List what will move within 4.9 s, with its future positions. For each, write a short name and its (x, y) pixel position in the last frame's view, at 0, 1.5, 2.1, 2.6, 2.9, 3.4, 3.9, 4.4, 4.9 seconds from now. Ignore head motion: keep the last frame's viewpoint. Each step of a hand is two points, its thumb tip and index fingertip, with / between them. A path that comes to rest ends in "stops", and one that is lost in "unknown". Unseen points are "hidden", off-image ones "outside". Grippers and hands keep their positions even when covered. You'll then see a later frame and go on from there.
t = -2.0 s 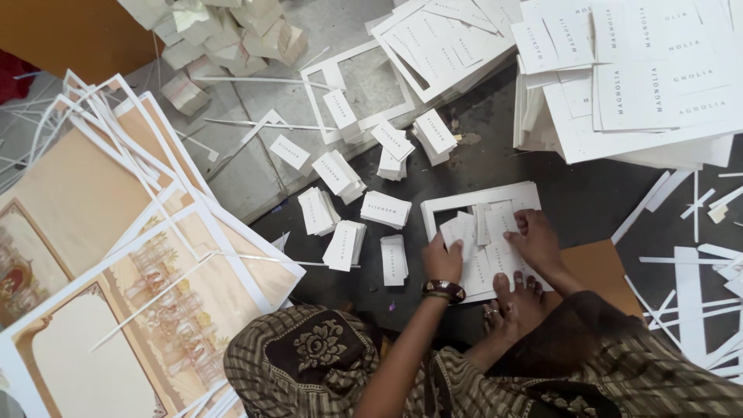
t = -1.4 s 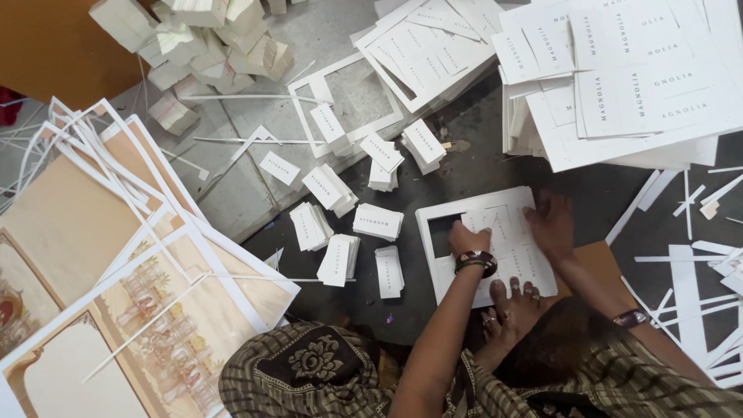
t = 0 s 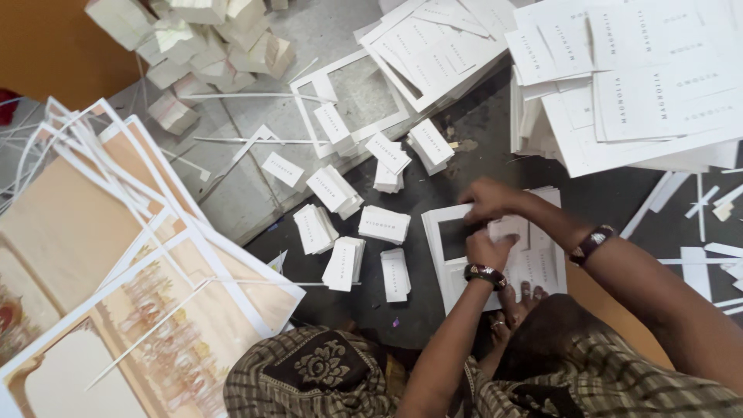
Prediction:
stack of white die-cut sheet frames: (496, 250) (513, 239) (513, 239) (513, 239) (513, 239) (513, 239) (513, 239) (513, 239) (496, 245)
bunch of white Magnolia cards: (502, 230) (460, 240) (463, 240) (477, 233) (479, 250) (480, 245) (465, 245) (396, 252) (388, 269)
left hand: (517, 237)/(500, 231) (464, 222)/(455, 215) (463, 219)/(461, 218) (480, 228)/(470, 219) (484, 261)/(458, 225) (469, 254)/(471, 228) (459, 263)/(448, 231) (397, 257)/(391, 249) (459, 296)/(450, 274)
right hand: (466, 222)/(462, 214) (504, 211)/(496, 213) (514, 204)/(505, 202) (485, 243)/(480, 223) (488, 267)/(484, 231) (487, 252)/(483, 220) (476, 257)/(471, 224) (476, 261)/(468, 245) (537, 207)/(544, 210)

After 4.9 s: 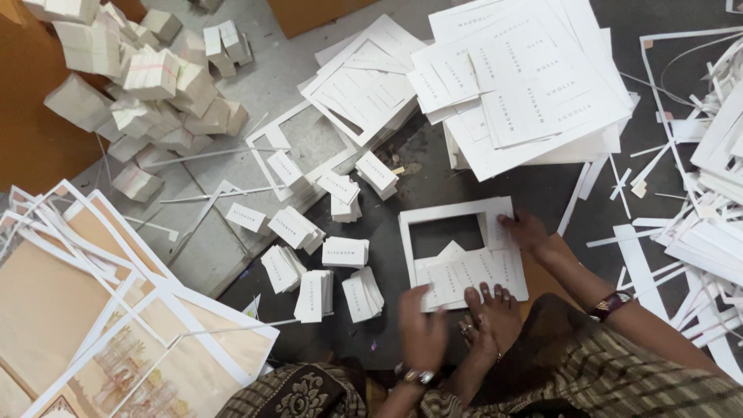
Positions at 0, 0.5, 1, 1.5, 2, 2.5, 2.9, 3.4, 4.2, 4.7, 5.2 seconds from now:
stack of white die-cut sheet frames: (463, 254) (455, 260) (446, 260) (445, 266) (448, 264) (446, 265) (447, 263) (447, 265) (452, 261) (451, 256) (447, 252)
bunch of white Magnolia cards: hidden hidden hidden hidden hidden (462, 227) (464, 226) (464, 233) (451, 234) (419, 311) (416, 287)
left hand: (439, 312)/(427, 292) (489, 227)/(473, 228) (472, 217)/(462, 213) (463, 216)/(456, 212) (472, 216)/(462, 226) (468, 223)/(463, 233) (468, 223)/(462, 236) (473, 221)/(460, 235) (459, 231)/(448, 230) (426, 306)/(417, 302) (415, 276)/(414, 272)
right hand: (498, 213)/(506, 215) (475, 201)/(473, 216) (457, 189)/(459, 202) (435, 231)/(429, 201) (437, 225)/(423, 210) (433, 230)/(423, 219) (436, 229)/(426, 220) (440, 228)/(427, 215) (442, 214)/(441, 205) (474, 229)/(468, 223) (456, 197)/(458, 195)

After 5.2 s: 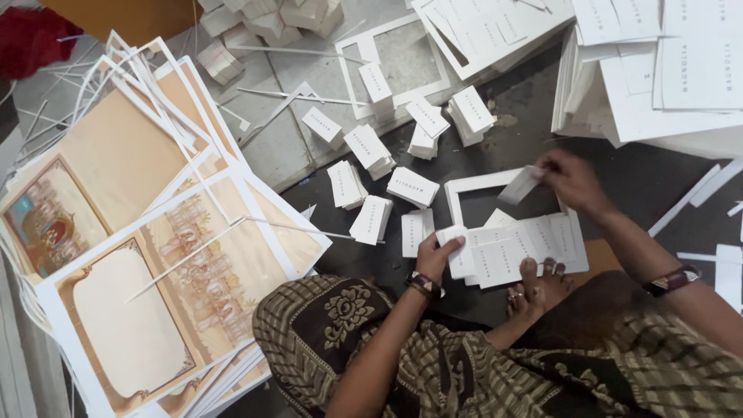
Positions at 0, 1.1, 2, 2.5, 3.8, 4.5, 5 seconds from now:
pile of white Magnolia cards: (417, 232) (417, 232) (417, 232) (417, 232) (444, 233) (505, 230) (531, 192)
bunch of white Magnolia cards: (456, 250) (476, 272) (477, 223) (482, 223) (450, 224) (514, 227) hidden
left hand: (460, 239)/(458, 235) (484, 258)/(481, 255) (474, 220)/(460, 209) (465, 205)/(475, 201) (443, 215)/(438, 220) (469, 239)/(477, 233) (474, 253)/(477, 249)
right hand: (532, 172)/(534, 171) (519, 192)/(526, 189) (487, 218)/(491, 220) (491, 220)/(486, 200) (455, 228)/(458, 222) (512, 239)/(510, 205) (528, 221)/(541, 168)

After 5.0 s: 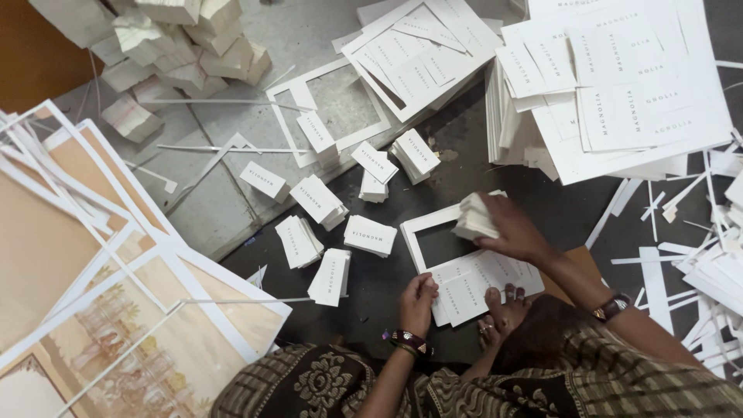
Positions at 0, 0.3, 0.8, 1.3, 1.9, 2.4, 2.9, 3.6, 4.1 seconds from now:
stack of white die-cut sheet frames: (470, 258) (470, 261) (474, 260) (475, 258) (470, 251) (469, 248) (492, 235) (473, 229) (479, 233)
pile of white Magnolia cards: (477, 218) (474, 175) (460, 144) (460, 139) stops
bunch of white Magnolia cards: hidden hidden hidden hidden (449, 278) (452, 275) (456, 253) (462, 229) (452, 242)
left hand: (431, 280)/(433, 275) (428, 284)/(429, 281) (438, 290)/(437, 284) (437, 290)/(432, 282) (429, 266)/(419, 263) (425, 244)/(415, 253) (439, 215)/(432, 222) (429, 220)/(416, 217) (459, 243)/(450, 237)
right hand: (476, 242)/(479, 190) (467, 202)/(482, 149) (450, 136)/(439, 138) (455, 125)/(458, 139) (446, 279)/(439, 242) (447, 280)/(436, 248) (446, 259)/(442, 235) (461, 227)/(464, 212) (442, 214)/(453, 224)

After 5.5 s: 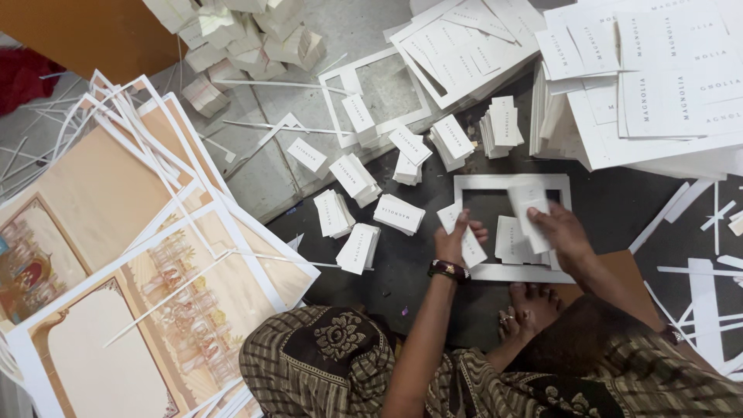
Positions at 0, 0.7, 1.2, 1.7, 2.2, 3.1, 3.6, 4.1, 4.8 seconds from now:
bunch of white Magnolia cards: (463, 235) (436, 267) (432, 258) (334, 205) (334, 210) stops
wide bunch of white Magnolia cards: (520, 242) (520, 242) (520, 242) (520, 242) (520, 242) (527, 244) (538, 245) (545, 245) (542, 238)
left hand: (463, 214)/(470, 212) (441, 275)/(423, 246) (435, 268)/(417, 243) (335, 196)/(329, 193) (334, 203)/(326, 205) (429, 238)/(430, 228) (525, 257)/(506, 234) (530, 274)/(520, 256) (513, 258)/(508, 247)
right hand: (528, 213)/(523, 210) (442, 277)/(432, 253) (445, 270)/(435, 245) (499, 255)/(490, 249) (549, 254)/(543, 248) (540, 260)/(533, 228) (540, 265)/(539, 233) (531, 270)/(537, 244) (545, 249)/(561, 239)

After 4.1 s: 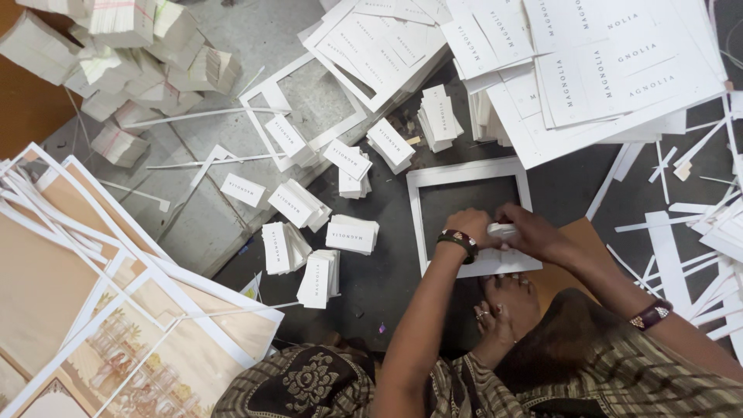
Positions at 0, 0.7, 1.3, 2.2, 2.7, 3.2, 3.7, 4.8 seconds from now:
stack of white die-cut sheet frames: (474, 218) (468, 218) (466, 218) (487, 213) outside outside hidden hidden
wide bunch of white Magnolia cards: (500, 233) (487, 230) (385, 246) (372, 243) (374, 238) (451, 262) (453, 268) (440, 250)
left hand: (501, 248)/(489, 230) (480, 237)/(474, 227) (377, 240)/(376, 229) (372, 222)/(375, 210) (374, 215)/(377, 204) (458, 232)/(458, 224) (463, 251)/(454, 263) (441, 241)/(442, 231)
right hand: (501, 243)/(502, 217) (512, 217)/(526, 203) (507, 208)/(522, 192) (531, 183)/(526, 175) (603, 204)/(612, 179) (471, 226)/(457, 181) (462, 260)/(453, 244) (452, 236)/(454, 228)

